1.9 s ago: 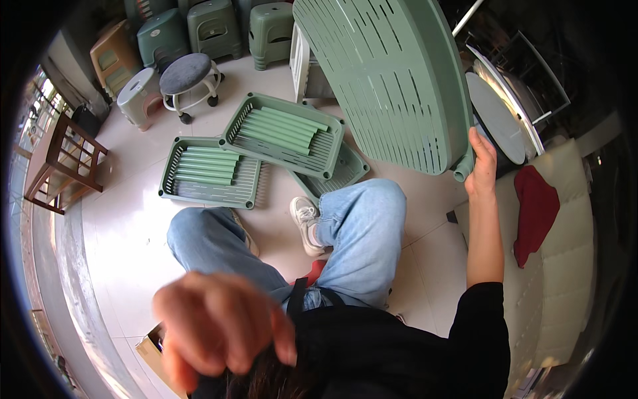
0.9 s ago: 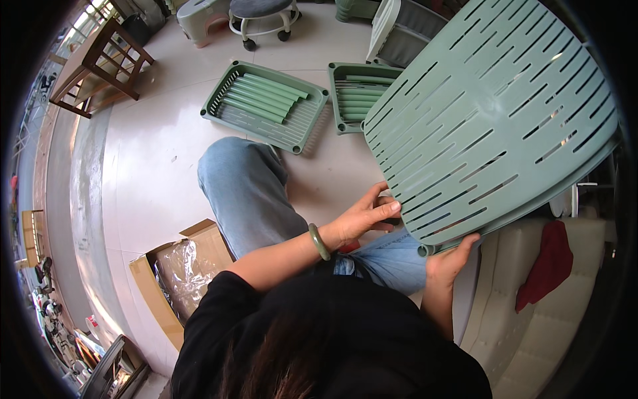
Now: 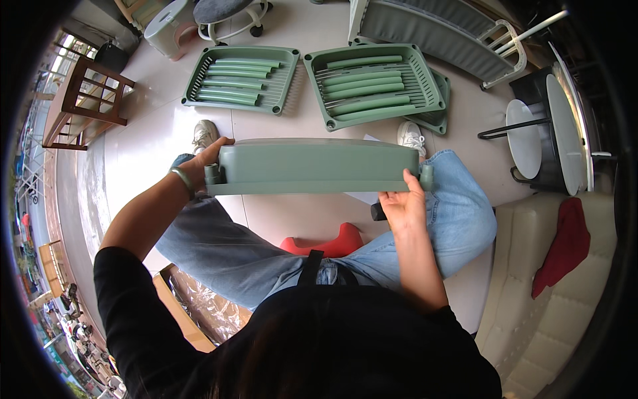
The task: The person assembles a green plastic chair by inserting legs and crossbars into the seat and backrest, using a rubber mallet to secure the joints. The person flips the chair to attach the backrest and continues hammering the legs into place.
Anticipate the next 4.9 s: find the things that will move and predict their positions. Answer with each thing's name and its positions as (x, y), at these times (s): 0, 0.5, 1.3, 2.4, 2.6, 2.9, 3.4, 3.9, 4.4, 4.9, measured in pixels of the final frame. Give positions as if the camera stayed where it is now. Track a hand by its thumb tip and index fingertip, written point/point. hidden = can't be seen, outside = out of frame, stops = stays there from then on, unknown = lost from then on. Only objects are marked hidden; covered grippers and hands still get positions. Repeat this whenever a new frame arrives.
green slotted plastic basket: (317, 163) (331, 144) (326, 136) (309, 161) (306, 161) (310, 158) stops
green plastic tube: hidden hidden hidden hidden hidden hidden hidden (388, 88) (293, 97) (232, 83)
green plastic tube: hidden hidden hidden hidden hidden hidden hidden (388, 85) (270, 91) (244, 76)
green plastic tube: hidden hidden hidden hidden hidden hidden hidden (392, 93) (290, 113) (224, 92)
left hand: (234, 138)/(243, 155) (252, 141)/(266, 151) (249, 122)/(259, 124) (266, 183)/(255, 185) (262, 185)/(253, 187) (289, 183)/(284, 158) (295, 195)/(289, 167) (295, 186)/(289, 165) (318, 102)/(307, 86) (241, 79)/(216, 69)
right hand: (407, 168)/(400, 164) (370, 149)/(365, 148) (387, 172)/(379, 180) (360, 161)/(370, 155) (357, 166)/(367, 158) (355, 121)/(364, 109) (355, 107)/(341, 85) (368, 94)/(357, 77) (304, 117)/(289, 81) (348, 87)/(344, 81)

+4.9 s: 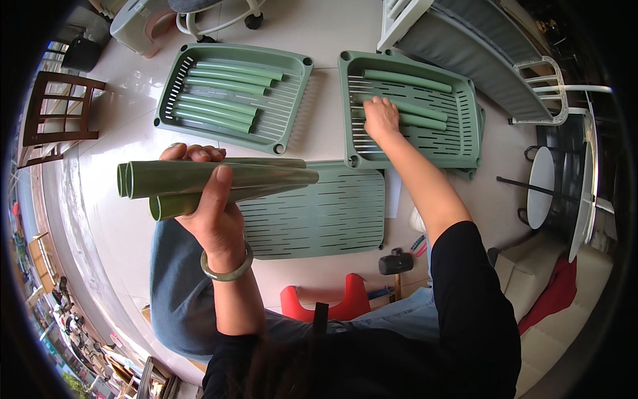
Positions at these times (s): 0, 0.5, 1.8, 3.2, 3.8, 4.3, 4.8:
green plastic tube: (404, 119) (455, 143) (419, 170) (409, 166) stops
green plastic tube: (214, 179) (241, 192) (281, 250) (286, 238) (291, 232) (233, 217) (216, 179)
green plastic tube: (234, 163) (155, 181) (226, 235) (237, 221) (254, 214) (259, 271) (275, 267)
green plastic tube: (204, 201) (241, 225) (269, 270) (275, 258) (274, 244) (271, 291) (286, 288)
left hand: (229, 172)/(183, 146) (279, 194)/(223, 154) (307, 253)/(270, 226) (314, 245)/(276, 221) (315, 244)/(276, 216) (284, 279)/(262, 271) (295, 278)/(272, 264)
right hand: (371, 117)/(367, 108) (451, 124)/(460, 129) (427, 150)/(429, 152) (415, 142)/(417, 148) (353, 208)/(350, 199) (240, 200)/(256, 172) (213, 162)/(225, 145)

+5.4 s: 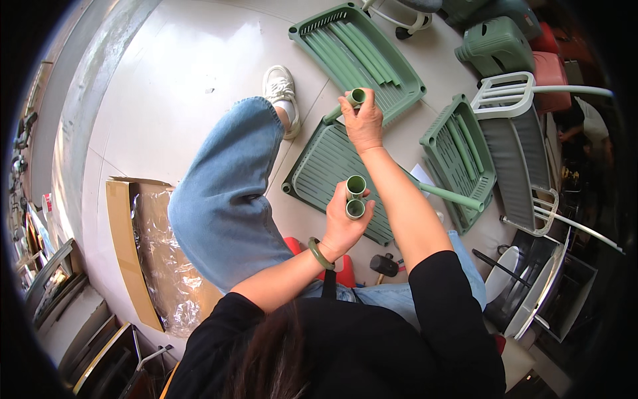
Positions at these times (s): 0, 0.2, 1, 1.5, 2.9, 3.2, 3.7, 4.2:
green plastic tube: (342, 108) (347, 106) (364, 112) stops
green plastic tube: (356, 187) (350, 185) (431, 270) (432, 269) (424, 267) (416, 264) (407, 268) (404, 260)
green plastic tube: (355, 209) (346, 206) (297, 200) (288, 188) (284, 196) (303, 215) (299, 205) (302, 201)
left hand: (371, 205)/(361, 187) (364, 200)/(357, 185) (315, 184)/(296, 182) (296, 178)/(283, 176) (289, 187)/(278, 183) (305, 189)/(297, 180) (305, 200)/(295, 187) (297, 205)/(288, 199)
right hand: (340, 100)/(357, 93) (350, 101)/(370, 91) (443, 256)/(449, 255) (447, 256)/(450, 256) (430, 263)/(438, 264) (425, 262)/(433, 263) (412, 280)/(416, 276) (413, 268)/(414, 268)

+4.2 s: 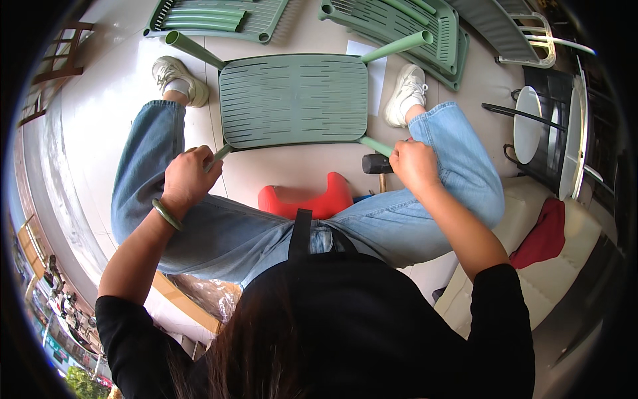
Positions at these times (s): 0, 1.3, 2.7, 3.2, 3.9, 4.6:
green plastic tube: (397, 47) (397, 47) (397, 47) (397, 47) (395, 24) (404, 18)
green plastic tube: (381, 149) (398, 149) (391, 124) (385, 128) stops
green plastic tube: (215, 157) (191, 142) stops
black rubber mallet with wooden handle: (378, 165) hidden (448, 166) (463, 163) (494, 47) (470, 1)
left hand: (216, 163)/(207, 163) (202, 112)/(194, 88) (399, 131)/(395, 118) (401, 135)/(397, 124) (382, 62)/(376, 32) (400, 33)/(394, 24)
right hand: (398, 153)/(400, 152) (533, 161)/(539, 154) (435, 185)/(425, 184) (441, 184)/(432, 187) (477, 85)/(464, 91) (448, 38)/(444, 56)

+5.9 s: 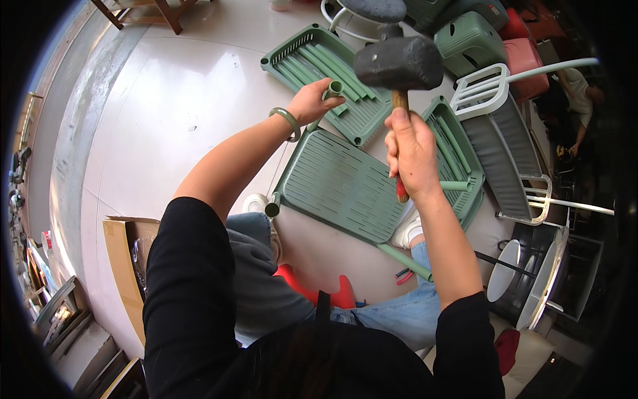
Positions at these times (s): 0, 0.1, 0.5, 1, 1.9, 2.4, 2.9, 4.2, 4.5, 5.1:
green plastic tube: (327, 99) (330, 97) (317, 114) (323, 107) stops
pair of green plastic tubes: (449, 146) (449, 146) (449, 146) (449, 146) (449, 146) (449, 146) (449, 146) (449, 146) (449, 146) (440, 163)
black rubber mallet with wooden handle: (399, 65) (385, 52) (347, 72) (339, 178) (336, 228) (406, 252) (426, 270) (421, 247) stops
left hand: (342, 104)/(336, 88) (343, 105)/(337, 97) (342, 108)/(335, 101) (265, 213)/(284, 182) (267, 193)/(270, 175) unknown
right hand: (398, 114)/(386, 132) (380, 97)/(376, 117) (360, 99)/(367, 119) (349, 218)/(350, 232) (340, 265)/(343, 267) (390, 274)/(379, 284) (406, 287)/(392, 293) (424, 235)/(437, 228) (442, 182)/(452, 169) (438, 173)/(446, 161)

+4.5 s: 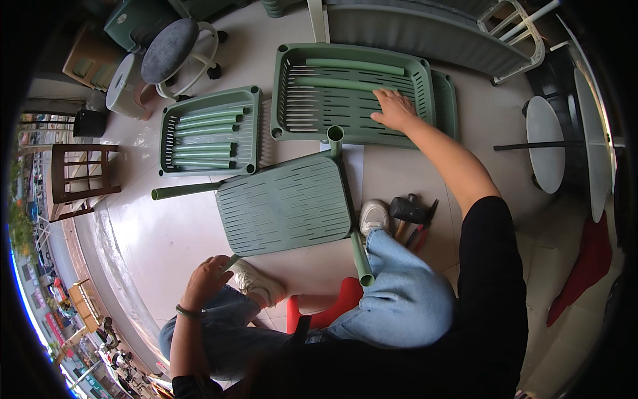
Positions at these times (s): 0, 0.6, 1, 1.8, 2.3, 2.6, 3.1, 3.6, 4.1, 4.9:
green slotted plastic basket: (352, 95) (352, 95) (352, 95) (392, 52) (331, 198) (244, 202) (253, 178) (260, 193) (259, 193) (256, 200)
pair of green plastic tubes: (350, 76) (355, 98) (451, 115) (424, 140) stops
left hand: (230, 274)/(227, 260) (243, 272)/(240, 250) (247, 283)/(245, 260) (203, 261)/(204, 232) (138, 227)/(159, 223) (149, 257)/(155, 240) (179, 240)/(188, 232) (190, 265)/(189, 250) (199, 287)/(189, 251) (184, 261)/(187, 246)
right hand: (376, 115)/(377, 91) (369, 108)/(366, 88) (451, 139)/(463, 127) (501, 111)/(512, 105) (537, 158)/(527, 121) (433, 161)/(410, 132) (365, 144)/(352, 149) (366, 166)/(358, 170) (373, 190)/(360, 195) (386, 240)/(373, 237)

